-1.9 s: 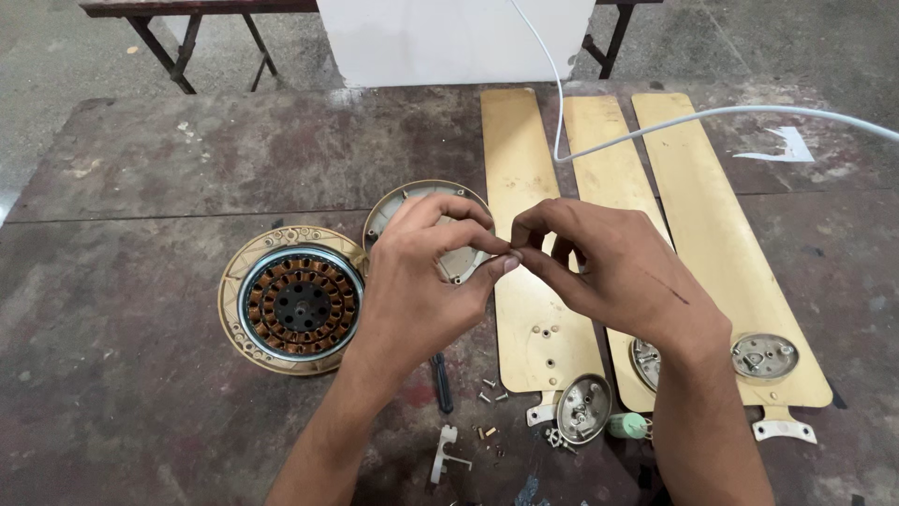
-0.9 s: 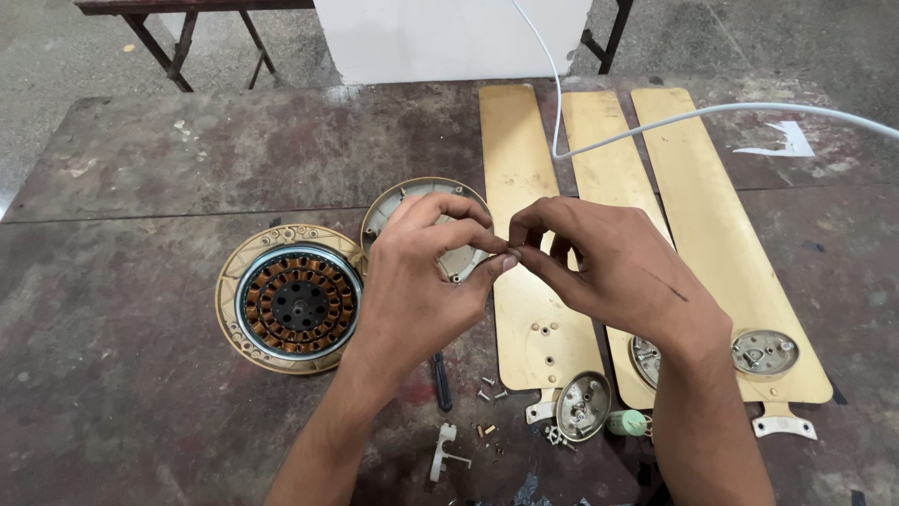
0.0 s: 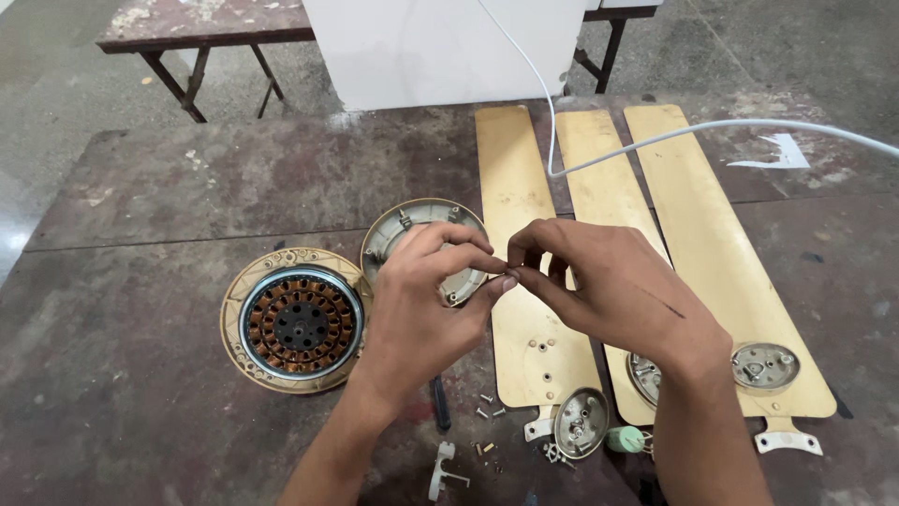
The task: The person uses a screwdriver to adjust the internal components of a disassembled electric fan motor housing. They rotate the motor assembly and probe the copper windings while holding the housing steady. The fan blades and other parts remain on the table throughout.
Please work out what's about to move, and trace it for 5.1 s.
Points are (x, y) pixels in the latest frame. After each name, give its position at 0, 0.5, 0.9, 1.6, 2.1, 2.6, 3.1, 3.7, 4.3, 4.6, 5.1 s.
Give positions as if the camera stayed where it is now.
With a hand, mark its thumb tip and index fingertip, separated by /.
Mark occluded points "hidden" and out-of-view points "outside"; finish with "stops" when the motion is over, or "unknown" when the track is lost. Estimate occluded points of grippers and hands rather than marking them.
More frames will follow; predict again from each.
fan motor housing with copper windings: (299, 320) (299, 320) (299, 320) (299, 320) (299, 320) (291, 333) (302, 333) (314, 325) (333, 328) (337, 339) (338, 341)
black-handled screwdriver: (438, 391) (438, 391) (438, 391) (438, 391) (421, 403) (425, 403) (433, 402) (420, 398) (435, 394) (426, 384) (415, 391)
left hand: (506, 285)/(496, 268) (511, 316)/(505, 287) (371, 330)/(368, 318) (378, 351)/(379, 339) (293, 324)/(293, 316) (236, 321)/(206, 298) (235, 319)/(223, 299) (199, 321)/(256, 305) (227, 312)/(273, 312) (236, 314)/(288, 298) (235, 320)/(292, 302)
right hand: (519, 280)/(519, 252) (530, 309)/(515, 278) (497, 401)/(481, 360) (408, 432)/(412, 387) (415, 433)/(418, 414) (427, 430)/(421, 420) (416, 445)/(439, 420) (424, 417)/(427, 389) (431, 413)/(430, 389) (426, 413)/(422, 394) (409, 426)/(408, 403)

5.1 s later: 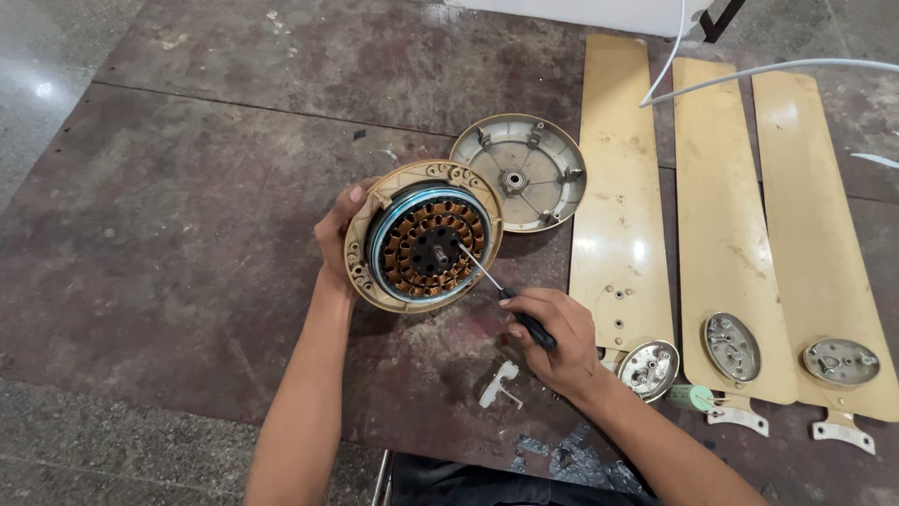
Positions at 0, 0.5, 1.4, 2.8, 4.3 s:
fan motor housing with copper windings: (426, 238) (430, 237) (432, 241) (430, 242) (443, 246)
black-handled screwdriver: (507, 295) (502, 292) (503, 294) (493, 307) hidden
left hand: (354, 187)/(402, 184) (363, 195)/(404, 189) (362, 196)/(402, 190) (358, 196)/(400, 191) (384, 240)/(423, 185)
right hand: (506, 322)/(512, 301) (499, 323)/(503, 301) (506, 317)/(508, 297) (491, 336)/(499, 312) (504, 259)/(508, 225)

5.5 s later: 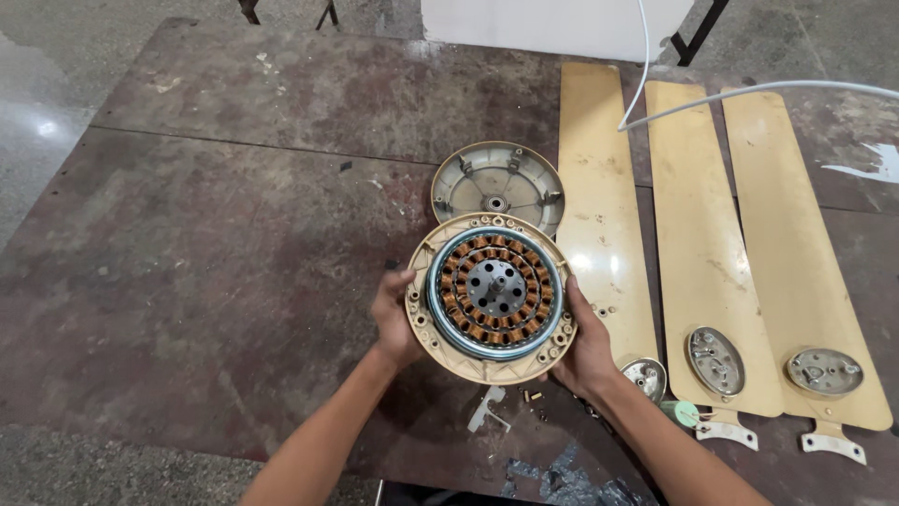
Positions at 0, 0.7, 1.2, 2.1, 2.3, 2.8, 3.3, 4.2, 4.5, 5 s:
fan motor housing with copper windings: (492, 298) (471, 304) (474, 307) (482, 322) (483, 326) (471, 317) (475, 322) (480, 327) stops
left hand: (409, 270)/(450, 268) (383, 274)/(428, 268) (381, 279)/(425, 271) (392, 288)/(431, 285) (393, 288)/(431, 286) (380, 286)/(417, 284) (386, 291)/(420, 289) (396, 298)/(425, 299) (398, 298)/(425, 300) (391, 297)/(420, 296)
right hand: (572, 278)/(520, 286) (553, 302)/(524, 279) (542, 325)/(537, 280) (486, 367)/(487, 325) (488, 372)/(488, 329) (498, 378)/(492, 342) (494, 375)/(487, 338) (486, 372)/(481, 337) stops

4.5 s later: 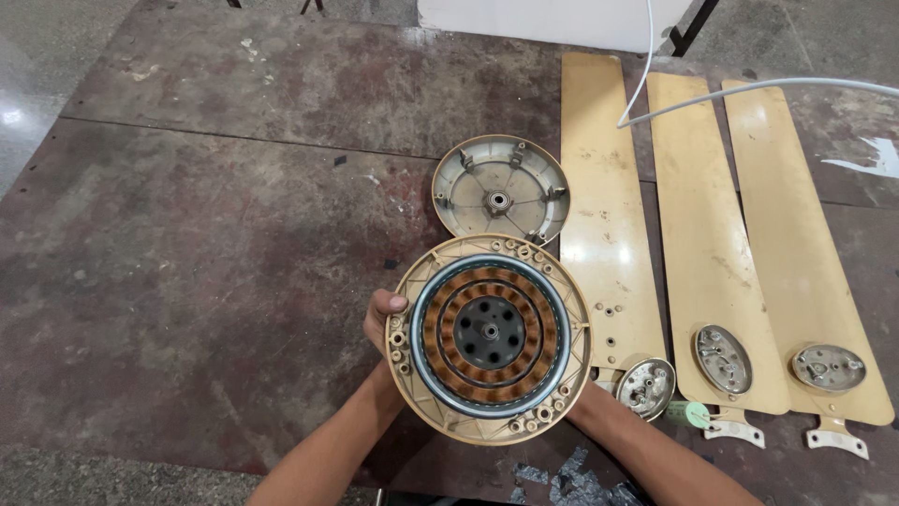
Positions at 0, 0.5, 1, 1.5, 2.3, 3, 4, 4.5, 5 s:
fan motor housing with copper windings: (487, 339) (485, 338) (485, 337) (472, 324) (428, 294) (410, 290) stops
black-handled screwdriver: hidden hidden hidden hidden hidden (503, 323) (541, 326) (514, 352) (498, 359)
left hand: (401, 305)/(432, 309) (396, 306)/(428, 306) (400, 306)/(426, 309) (385, 300)/(407, 302) (344, 273)/(358, 271) (350, 289)/(343, 278) (354, 288)/(348, 282) (343, 277)/(350, 274) (345, 271)/(353, 265)
right hand: (493, 377)/(487, 343) (492, 377)/(488, 345) (491, 377)/(488, 345) (495, 368)/(497, 340) (502, 341)/(507, 283) (504, 338)/(499, 290) (539, 336)/(546, 315) (512, 365)/(517, 344) (496, 379)/(499, 355)

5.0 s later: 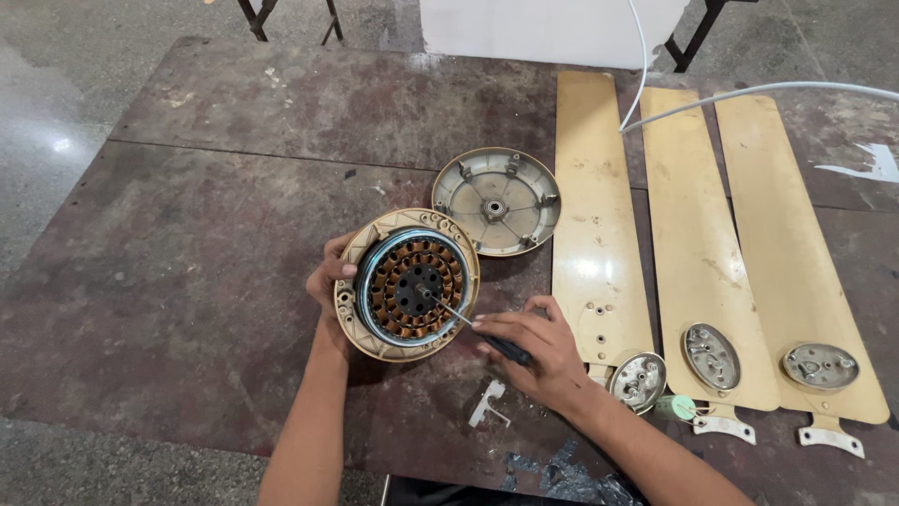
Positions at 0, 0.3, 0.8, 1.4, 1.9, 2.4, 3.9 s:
black-handled screwdriver: (480, 332) (468, 341) (460, 326) (462, 342) (480, 313) (457, 326) (483, 320)
left hand: (348, 263)/(356, 257) (368, 282)/(358, 270) (354, 269)/(386, 236) (373, 291)/(362, 278) (385, 286)/(366, 268) (369, 288)/(367, 281) (373, 276)/(389, 240)
right hand: (480, 352)/(480, 327) (468, 364)/(464, 341) (457, 348)/(456, 326) (459, 355)/(457, 339) (477, 325)/(480, 309) (465, 350)/(450, 325) (485, 335)/(487, 323)

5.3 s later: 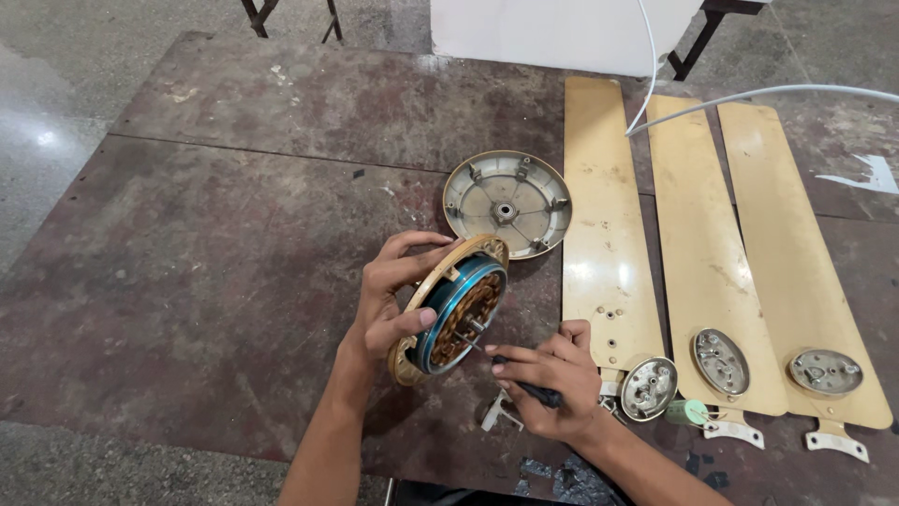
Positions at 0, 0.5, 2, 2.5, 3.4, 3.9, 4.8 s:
fan motor housing with copper windings: (452, 308) (452, 309) (497, 272) (499, 279) (495, 278) (486, 266) (480, 265)
black-handled screwdriver: (504, 367) (590, 334) (519, 157) (495, 172) (478, 178) (428, 194) (427, 206)
left hand: (434, 318)/(455, 244) (427, 324)/(452, 245) (412, 296)/(424, 270) (424, 279)/(434, 280) (447, 293)/(437, 280) (459, 300)/(431, 273) (454, 305)/(408, 291)
right hand: (504, 376)/(504, 370) (590, 312)/(573, 314) (478, 187)/(507, 197) (459, 210)/(488, 207) (448, 219)/(466, 210) (423, 247)/(441, 226) (421, 254)/(435, 234)

